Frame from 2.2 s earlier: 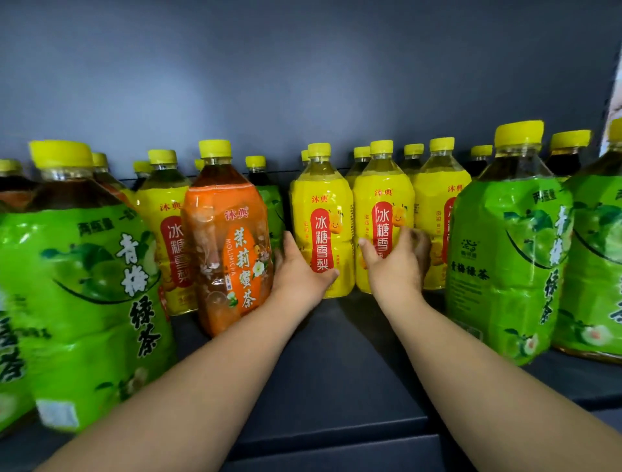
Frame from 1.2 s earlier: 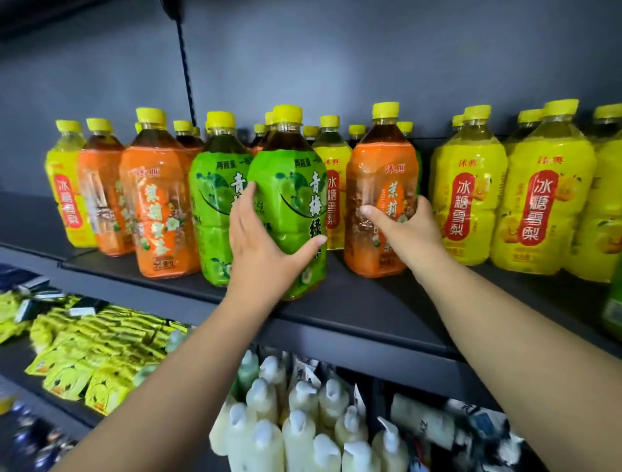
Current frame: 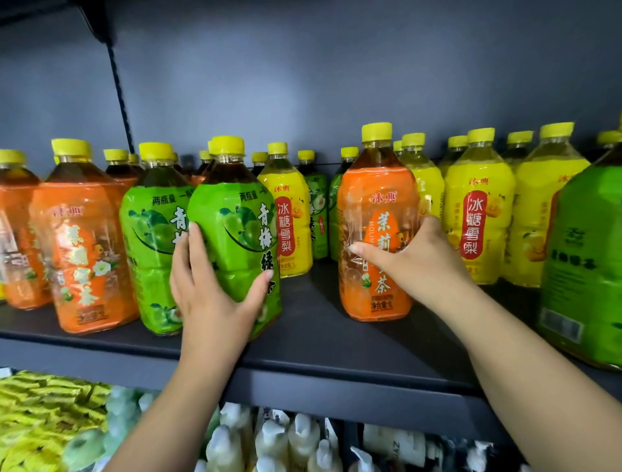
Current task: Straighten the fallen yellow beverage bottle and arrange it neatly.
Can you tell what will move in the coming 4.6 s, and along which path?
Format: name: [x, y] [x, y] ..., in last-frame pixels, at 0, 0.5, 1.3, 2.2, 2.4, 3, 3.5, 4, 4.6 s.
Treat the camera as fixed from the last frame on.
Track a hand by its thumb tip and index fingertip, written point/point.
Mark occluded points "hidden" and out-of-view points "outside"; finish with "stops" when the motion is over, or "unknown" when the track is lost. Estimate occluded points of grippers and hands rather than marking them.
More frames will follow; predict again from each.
orange jasmine tea bottle: [377, 232] [319, 241] [321, 249] [308, 256] [306, 253] [310, 246] [336, 222] [355, 217] [355, 217]
green plum tea bottle: [233, 245] [233, 260] stops
yellow pear drink bottle: [286, 214] [286, 214] hidden [315, 202] [339, 203] [406, 236] [444, 237] [439, 234] [447, 230]
green plum tea bottle: [586, 258] [586, 258] [586, 258] [586, 258] [586, 258] [586, 258] [586, 258] [586, 258] [621, 249]
left hand: [273, 269]/[194, 217] [348, 300]/[294, 238] [352, 173]/[240, 106] [317, 126]/[309, 143] [316, 124]/[310, 145] [353, 229]/[296, 167] [347, 209]/[303, 182] [399, 213]/[363, 169] [470, 249]/[397, 183]
right hand: [351, 240]/[409, 217] [354, 198]/[338, 235] [320, 179]/[306, 194] [290, 182]/[317, 175] [324, 188]/[356, 176] [393, 161]/[428, 150] [447, 159]/[474, 142] [466, 196]/[504, 162] [586, 258]/outside

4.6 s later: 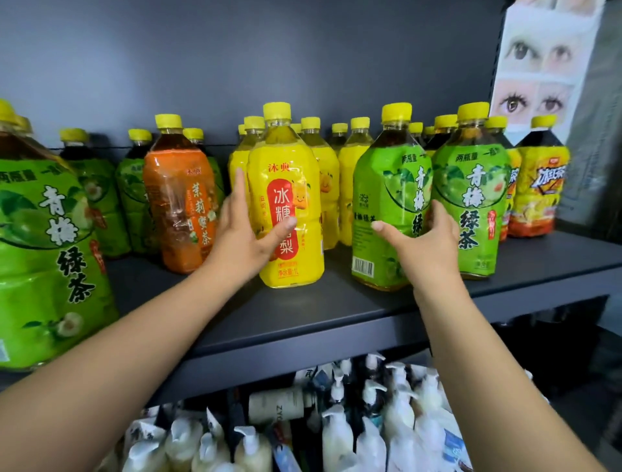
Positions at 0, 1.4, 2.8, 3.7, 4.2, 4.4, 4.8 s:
green plum tea bottle: [391, 206] [136, 213] [136, 213] [136, 213] hidden hidden hidden
green plum tea bottle: [471, 197] [471, 197] [177, 222] [97, 217] hidden hidden hidden
left hand: [299, 217]/[236, 162] [304, 278]/[245, 220] [191, 274]/[128, 222] outside unknown
right hand: [373, 215]/[433, 191] [463, 191]/[530, 165] [183, 251]/[229, 214] outside unknown

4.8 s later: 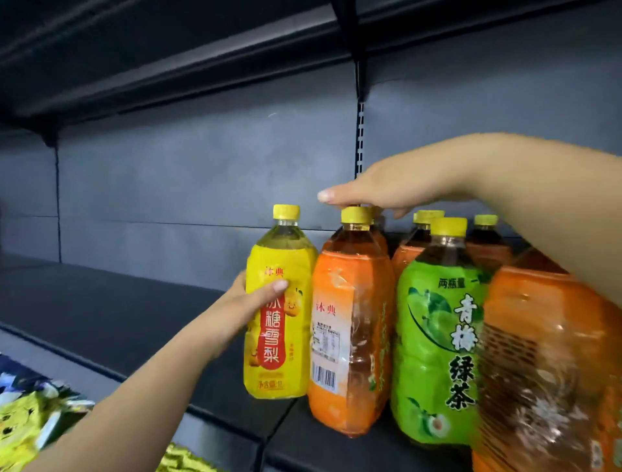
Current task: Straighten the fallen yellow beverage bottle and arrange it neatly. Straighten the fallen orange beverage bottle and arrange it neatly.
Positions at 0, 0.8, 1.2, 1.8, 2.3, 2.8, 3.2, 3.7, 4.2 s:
yellow pear drink bottle: [280, 311] [323, 126] [431, 108] [470, 153] [468, 166] [446, 99] [330, 30] [103, 169] [141, 290]
yellow pear drink bottle: hidden [564, 261] [564, 261] [564, 261] [572, 255] [577, 86] [451, 43] [224, 198] [203, 308]
left hand: [297, 286]/[282, 263] [331, 91]/[331, 103] [451, 85]/[432, 86] [487, 134]/[470, 131] [477, 137]/[468, 143] [462, 72]/[439, 74] [337, 5]/outside [101, 144]/[153, 138] [151, 260]/[167, 261]
right hand: [314, 194]/[336, 215] [419, 120]/[444, 173] [511, 101]/[515, 149] [527, 215]/[547, 225] [540, 204]/[557, 207] outside outside [203, 5]/[246, 44] [212, 186]/[237, 218]

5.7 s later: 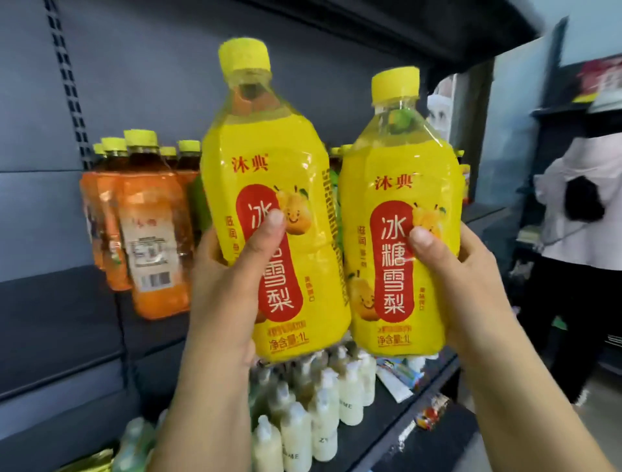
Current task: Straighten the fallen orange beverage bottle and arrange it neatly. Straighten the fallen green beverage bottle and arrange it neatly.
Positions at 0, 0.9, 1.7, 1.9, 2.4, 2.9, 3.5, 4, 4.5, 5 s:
green plum tea bottle: hidden [294, 222] [294, 222] [294, 222] [294, 222] [294, 222] [294, 222] [294, 222] [317, 213] [318, 218]
green plum tea bottle: hidden [305, 217] [305, 217] [305, 217] [305, 217] [305, 217] [305, 217] [305, 217] [356, 208] [370, 198]
yellow pear drink bottle: [275, 216] [434, 188] [443, 190] [438, 191] [419, 191] [400, 191] stops
yellow pear drink bottle: [400, 226] [502, 194] [464, 183] [447, 185] [430, 186] [421, 187] stops
left hand: [298, 226]/[272, 199] [454, 184]/[433, 177] [469, 186]/[432, 179] [463, 185]/[422, 180] [441, 187]/[404, 190] [413, 187]/[388, 184] [417, 195]/[412, 194] [386, 219]/[368, 220] [370, 208]/[334, 196] [360, 125]/[351, 129]
right hand: [411, 245]/[400, 210] [504, 196]/[499, 187] [469, 178]/[461, 176] [455, 180]/[444, 174] [437, 183]/[427, 180] [428, 183]/[418, 181] [434, 189]/[426, 183] [384, 204]/[381, 179] [379, 207]/[383, 185] [370, 132]/[361, 148]

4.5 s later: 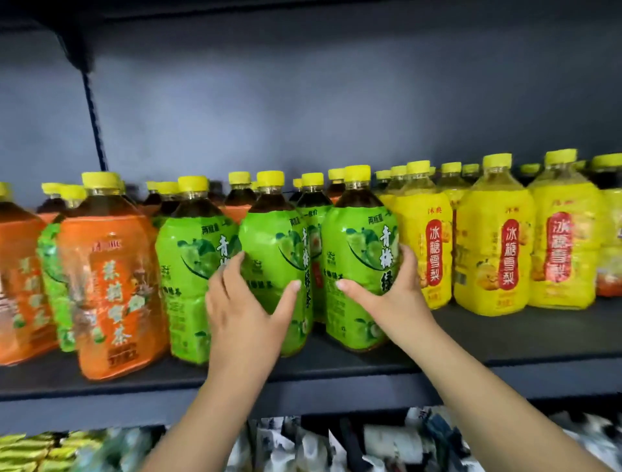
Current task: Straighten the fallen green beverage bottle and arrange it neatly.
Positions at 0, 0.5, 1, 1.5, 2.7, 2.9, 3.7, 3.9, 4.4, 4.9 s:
orange jasmine tea bottle: [335, 193] [335, 193] [335, 193] [339, 195] [176, 20] [116, 16] [167, 313] [206, 302] [266, 275] [285, 259]
green plum tea bottle: [275, 268] [271, 276] [271, 276] [271, 276] [271, 276] [271, 276] [274, 270] [282, 270] [298, 214] [298, 214]
green plum tea bottle: [360, 265] [363, 256] [363, 256] [363, 256] [363, 256] [363, 256] [363, 256] [363, 256] [363, 256] [348, 259]
left hand: [303, 282]/[242, 253] [323, 134]/[318, 142] [323, 150]/[329, 173] [323, 166]/[313, 188] [219, 40]/[192, 31] outside/[153, 13] [201, 291]/[185, 260] [249, 280]/[195, 241] [315, 257]/[230, 226] [314, 256]/[250, 225]
right hand: [335, 279]/[398, 235] [331, 146]/[336, 171] [311, 165]/[320, 178] [323, 165]/[333, 179] [230, 106]/[234, 85] [214, 180]/[231, 139] [267, 250]/[289, 208] [278, 263]/[287, 229] [330, 266]/[319, 231] [344, 237]/[378, 210]

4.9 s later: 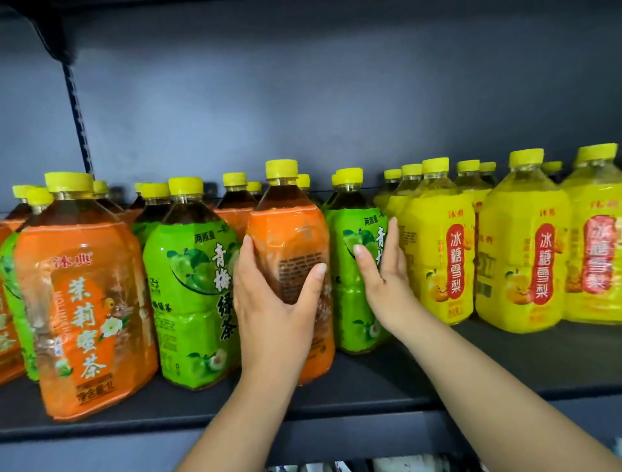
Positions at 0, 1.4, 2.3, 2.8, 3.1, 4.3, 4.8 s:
orange jasmine tea bottle: [289, 277] [59, 338] outside outside outside [35, 321] [41, 335]
green plum tea bottle: [358, 268] [342, 266] [342, 266] hidden hidden hidden hidden
green plum tea bottle: [192, 292] [229, 287] [324, 265] stops
orange jasmine tea bottle: [235, 214] [235, 214] [235, 214] [247, 257] [251, 256] [69, 76] outside
left hand: [322, 268]/[246, 231] [69, 327]/outside outside outside outside outside unknown
right hand: [354, 243]/[390, 212] [192, 290]/[274, 228] [143, 267]/[194, 211] [216, 178]/[262, 179] [218, 180]/[250, 189] outside unknown

